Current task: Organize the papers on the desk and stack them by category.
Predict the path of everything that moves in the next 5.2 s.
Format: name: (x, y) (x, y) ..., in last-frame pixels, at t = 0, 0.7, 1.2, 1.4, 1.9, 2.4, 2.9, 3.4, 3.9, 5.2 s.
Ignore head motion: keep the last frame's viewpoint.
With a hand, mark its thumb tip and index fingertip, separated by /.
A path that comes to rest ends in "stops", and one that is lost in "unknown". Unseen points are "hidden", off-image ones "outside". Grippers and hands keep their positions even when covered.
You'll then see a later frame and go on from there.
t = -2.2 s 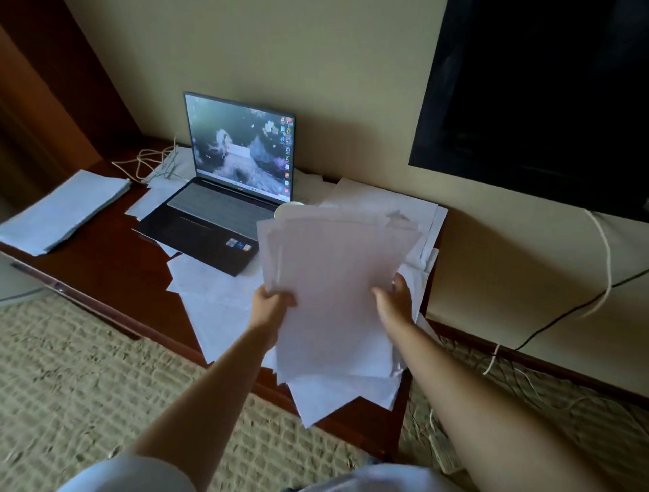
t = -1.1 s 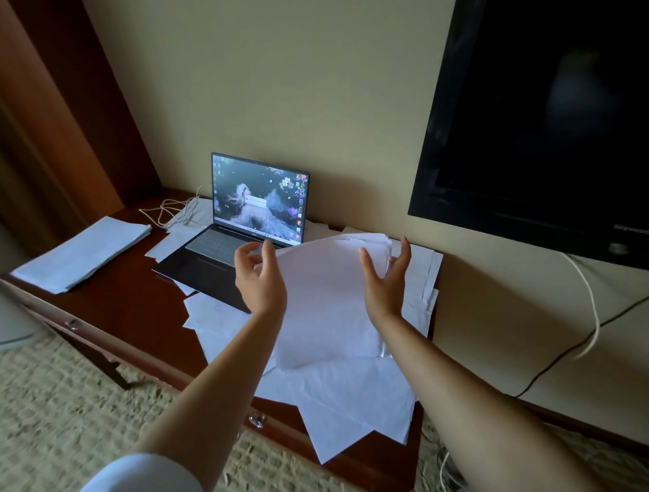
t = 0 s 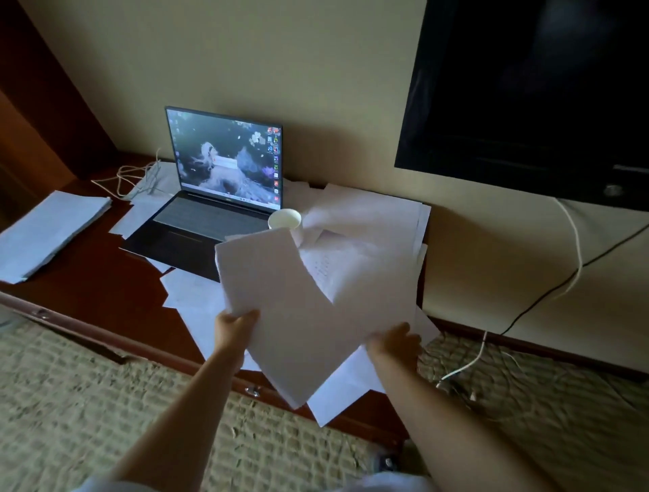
stack of white papers: (287, 317) (278, 361) (283, 382) (293, 377) (313, 352) (308, 353) (280, 371) (277, 384) (294, 389) (329, 384)
sheet with two gray logos: (370, 299) (328, 277) (300, 340) (298, 341) (308, 337) (303, 349) (279, 368) (277, 385) (294, 391) hidden
blank white sheet: hidden (385, 331) (385, 331) (385, 331) (385, 331) (385, 331) (385, 331) (379, 323) (397, 332) (333, 382)
left hand: (264, 312)/(254, 311) (253, 353)/(250, 345) (243, 336)/(259, 344) (258, 331)/(265, 341) (277, 331)/(276, 337) (275, 355)/(276, 341) (237, 377)/(237, 363) (234, 393)/(232, 390) (240, 409)/(248, 373) (282, 366)/(288, 355)
right hand: (376, 330)/(401, 329) (348, 345)/(345, 327) (286, 388)/(288, 376) (301, 395)/(283, 387) (302, 379)/(293, 373) (353, 362)/(351, 363) (357, 348)/(362, 355) (371, 350)/(376, 353) (401, 365)/(408, 344) (386, 346)/(380, 339)

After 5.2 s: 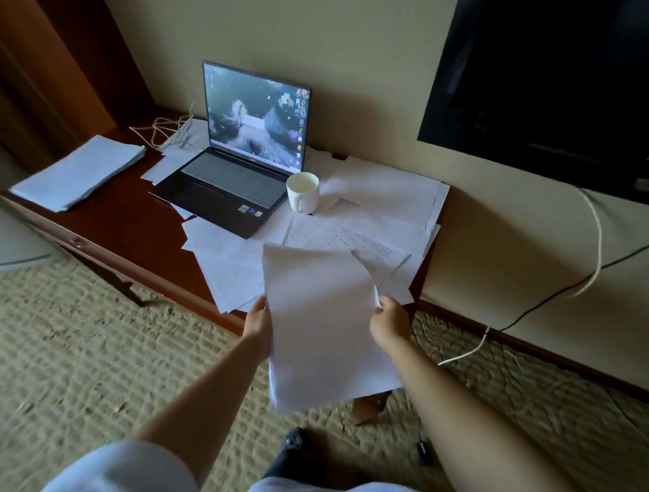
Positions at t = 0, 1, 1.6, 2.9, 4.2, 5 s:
stack of white papers: (322, 333) (301, 321) (301, 295) (289, 342) (273, 312) (288, 338)
sheet with faint gray stripes: hidden (311, 284) (302, 291) (289, 337) hidden hidden
sheet with dark printed paragraphs: (365, 252) (365, 252) (360, 248) (329, 278) (266, 300) hidden
white sheet with faint marks: hidden hidden (367, 227) (367, 227) (342, 253) (290, 268)
left hand: (282, 310)/(288, 301) (256, 278)/(274, 285) (265, 282)/(271, 270) (247, 338)/(248, 320) (231, 301)/(232, 295) (254, 287)/(260, 295)
right hand: (382, 309)/(378, 304) (280, 295)/(278, 309) (362, 276)/(367, 280) (345, 313)/(340, 313) (339, 288)/(350, 287) (298, 325)/(294, 323)

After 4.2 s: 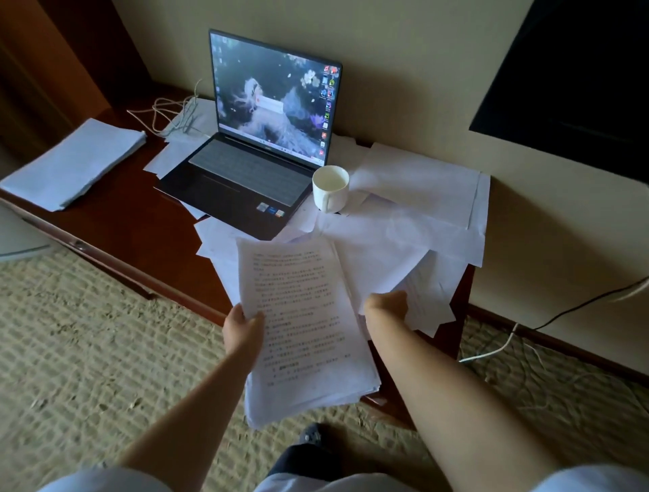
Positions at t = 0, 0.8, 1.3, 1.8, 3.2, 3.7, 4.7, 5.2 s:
stack of white papers: (304, 330) (324, 362) (335, 348) (320, 330) (294, 301) (314, 321) (325, 331) (330, 335)
white sheet with faint marks: (375, 259) (324, 283) (313, 276) (317, 317) (291, 299) (313, 321) hidden hidden
sheet with printed text lines: (431, 289) (431, 289) (431, 289) (431, 289) (397, 290) (393, 278) (347, 324) (331, 327)
left hand: (257, 318)/(258, 311) (286, 306)/(291, 313) (274, 297)/(270, 298) (277, 309)/(277, 313) (257, 307)/(258, 315) (276, 318)/(273, 323) unknown
right hand: (377, 302)/(388, 299) (341, 353)/(335, 350) (391, 284)/(383, 277) (389, 325)/(384, 314) (388, 330)/(395, 306) (420, 353)/(409, 353) (376, 293)/(382, 291) (367, 290)/(373, 287)

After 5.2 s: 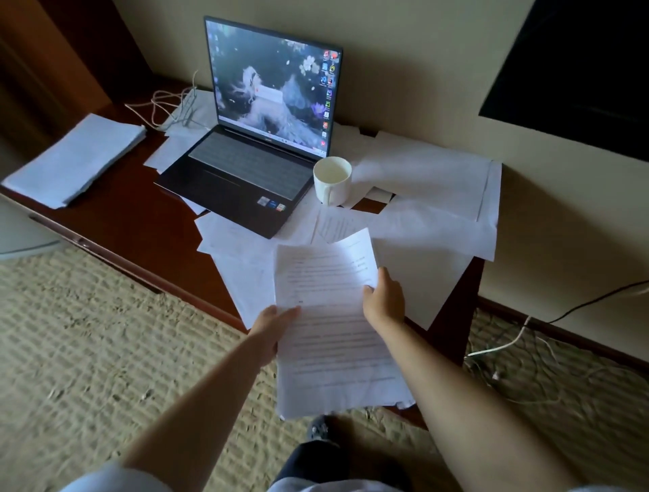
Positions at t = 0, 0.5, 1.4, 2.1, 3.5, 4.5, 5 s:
stack of white papers: (333, 333) (302, 316) (316, 331) (339, 363) (352, 247) (380, 310) (324, 321)
sheet with printed text lines: (333, 325) (303, 317) (317, 333) hidden hidden hidden hidden
sheet with writing along margin: (426, 274) (426, 274) (426, 265) (376, 338) (372, 279) (412, 300) (350, 322)
left hand: (300, 307)/(300, 313) (257, 310)/(257, 302) (267, 335)/(265, 322) (308, 340)/(307, 328) (324, 259)/(311, 248) (357, 292)/(346, 295) (295, 317)/(283, 317)
right hand: (370, 285)/(377, 283) (385, 301)/(411, 282) (412, 285)/(410, 285) (365, 363)/(359, 358) (409, 267)/(417, 235) (425, 277)/(421, 286) (354, 281)/(354, 273)

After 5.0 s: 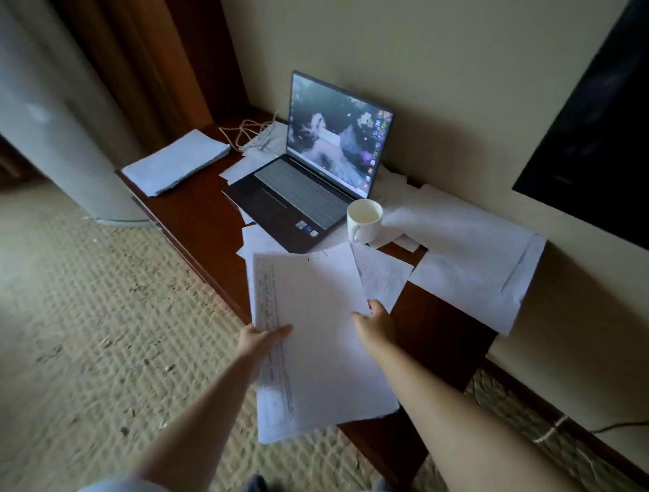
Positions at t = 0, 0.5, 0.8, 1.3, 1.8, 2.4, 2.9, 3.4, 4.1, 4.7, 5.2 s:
stack of white papers: (316, 343) (292, 353) (313, 348) (357, 354) (363, 354) (365, 354) (366, 270) (341, 262) (232, 228) (206, 190) (211, 182)
sheet with writing along margin: (316, 343) (268, 354) (286, 354) (343, 369) (367, 368) hidden hidden hidden hidden hidden hidden
printed form sheet: (383, 276) (366, 289) (367, 289) (478, 293) (484, 292) (373, 351) (371, 281) (314, 274) (153, 215) (146, 149) (134, 130)
left hand: (291, 331)/(283, 328) (242, 342)/(236, 343) (264, 338)/(259, 335) (302, 341)/(303, 333) (333, 332)/(337, 330) (350, 317)/(350, 328) (340, 298)/(333, 282) (296, 287)/(289, 282) (128, 212)/(136, 204) (126, 146)/(131, 143) (132, 124)/(137, 124)
right hand: (353, 315)/(357, 308) (347, 336)/(357, 337) (392, 315)/(398, 312) (516, 366)/(504, 365) (523, 354)/(512, 343) (429, 379)/(432, 368) (423, 303)/(436, 285) (363, 294)/(366, 281) (191, 210)/(185, 201) (180, 151)/(185, 146) (166, 141)/(174, 134)

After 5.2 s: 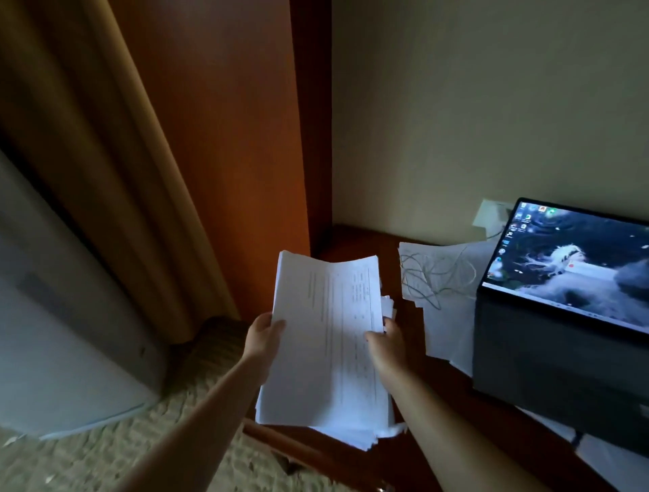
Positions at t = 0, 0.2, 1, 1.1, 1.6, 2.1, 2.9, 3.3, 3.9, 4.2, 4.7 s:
stack of white papers: (327, 342) (320, 364) (335, 366) (336, 367) (338, 367) (337, 359) (331, 341) stops
printed form sheet: (327, 342) (308, 358) (326, 345) (327, 346) (327, 347) (323, 346) (386, 417) hidden hidden hidden hidden
left hand: (284, 323)/(288, 319) (270, 328)/(280, 329) (291, 336)/(298, 326) (291, 339)/(296, 329) (292, 344)/(292, 329) (307, 353)/(312, 334) outside outside outside outside outside
right hand: (369, 339)/(364, 319) (356, 362)/(358, 342) (375, 361)/(390, 350) (374, 364)/(387, 355) (371, 378)/(381, 360) (369, 369)/(381, 353) outside outside outside outside outside

